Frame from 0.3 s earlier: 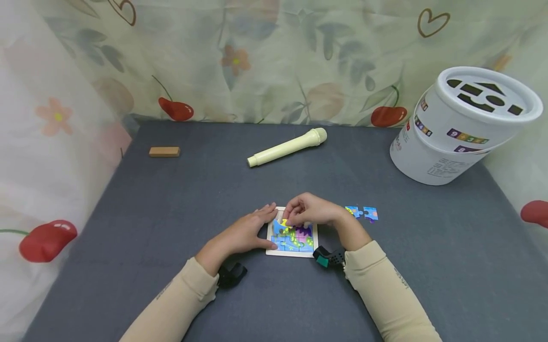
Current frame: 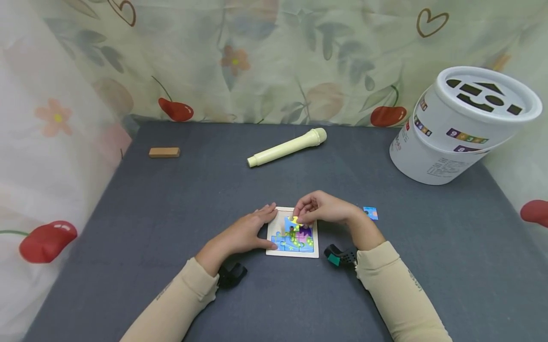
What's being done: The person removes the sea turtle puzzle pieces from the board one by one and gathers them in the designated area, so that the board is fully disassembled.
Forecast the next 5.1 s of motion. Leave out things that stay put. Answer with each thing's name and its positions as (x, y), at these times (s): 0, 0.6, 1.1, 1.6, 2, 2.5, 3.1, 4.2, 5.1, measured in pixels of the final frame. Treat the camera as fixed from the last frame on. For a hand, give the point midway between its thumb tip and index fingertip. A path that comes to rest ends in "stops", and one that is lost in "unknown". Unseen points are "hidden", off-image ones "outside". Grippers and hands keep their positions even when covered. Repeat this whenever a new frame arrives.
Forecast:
blue and yellow edge puzzle piece: (292, 224) (327, 226) (336, 229) stops
right hand: (295, 218) (329, 220) (339, 224) stops

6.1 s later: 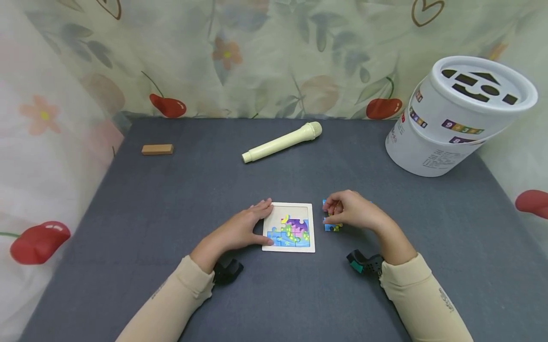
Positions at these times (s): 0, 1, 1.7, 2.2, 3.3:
right hand: (323, 216) (288, 221) (289, 219) (289, 217) (298, 215)

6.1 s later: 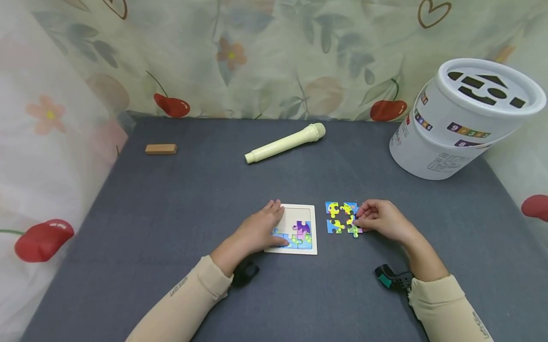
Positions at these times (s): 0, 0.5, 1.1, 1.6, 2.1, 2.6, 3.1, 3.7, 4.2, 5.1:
right hand: (353, 219) (352, 222) (352, 222) (352, 222) (352, 222) (343, 218) (307, 220) (305, 225) (305, 222) (308, 220)

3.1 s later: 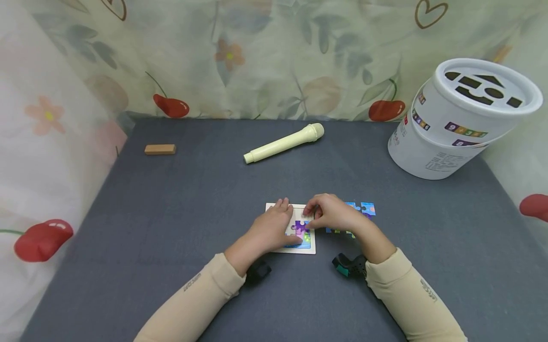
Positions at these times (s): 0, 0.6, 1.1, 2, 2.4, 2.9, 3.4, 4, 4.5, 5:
purple and blue edge puzzle piece: (301, 227) (301, 227) (301, 226) (304, 227) (318, 226) (340, 222) (364, 224) (372, 227) stops
right hand: (305, 220) (304, 225) (304, 221) (307, 220) (316, 218) (340, 216) (364, 219) (371, 220) stops

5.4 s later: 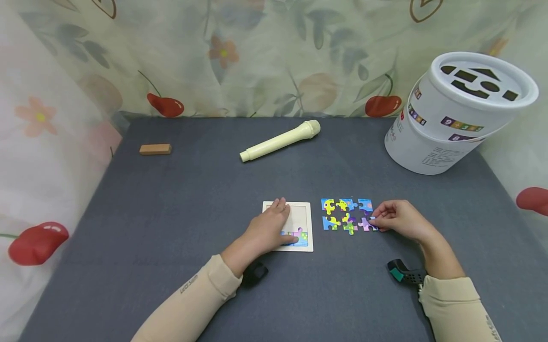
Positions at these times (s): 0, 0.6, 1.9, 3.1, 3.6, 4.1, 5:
right hand: (368, 219) (368, 219) (368, 219) (301, 210) (276, 221) (270, 231) (275, 231)

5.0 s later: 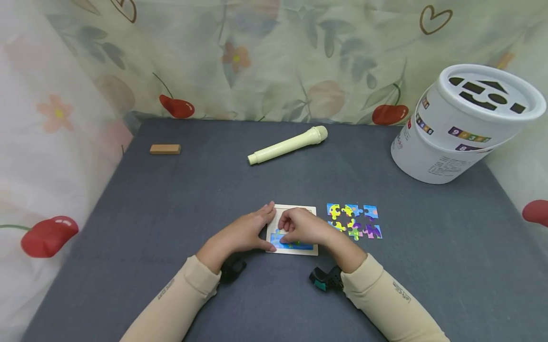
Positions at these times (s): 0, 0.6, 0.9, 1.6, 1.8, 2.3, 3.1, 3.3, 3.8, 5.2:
blue corner puzzle piece: (277, 240) (278, 240) (278, 237) (288, 235) (294, 238) (311, 242) (333, 251) (335, 251) stops
right hand: (280, 234) (280, 233) (280, 232) (288, 224) (294, 226) (311, 232) (332, 241) (335, 241) stops

